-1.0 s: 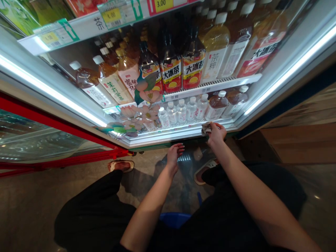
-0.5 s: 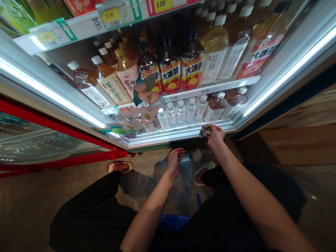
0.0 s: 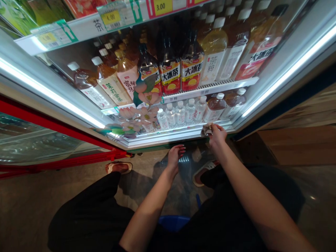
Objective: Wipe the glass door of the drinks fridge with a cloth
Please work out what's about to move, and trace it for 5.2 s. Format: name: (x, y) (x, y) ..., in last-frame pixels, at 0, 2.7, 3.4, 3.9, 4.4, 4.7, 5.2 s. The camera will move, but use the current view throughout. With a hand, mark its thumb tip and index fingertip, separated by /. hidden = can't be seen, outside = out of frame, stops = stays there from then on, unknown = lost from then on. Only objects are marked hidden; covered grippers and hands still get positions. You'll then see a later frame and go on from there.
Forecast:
small grey cloth: (207, 130) (231, 125) hidden hidden (238, 127) (223, 131) (219, 133)
left hand: (181, 149)/(182, 146) (210, 138)/(212, 136) (207, 138)/(210, 135) (201, 138)/(203, 135) (196, 138)/(196, 135) stops
right hand: (209, 123)/(215, 125) (243, 113)/(239, 114) unknown

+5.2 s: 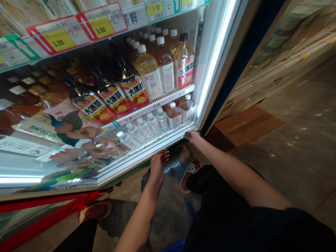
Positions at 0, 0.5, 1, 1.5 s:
small grey cloth: (187, 136) (186, 135) (191, 133) (197, 128)
right hand: (191, 123)/(191, 125) (191, 122)/(190, 124) (194, 122)/(195, 124) (199, 117)/(200, 118)

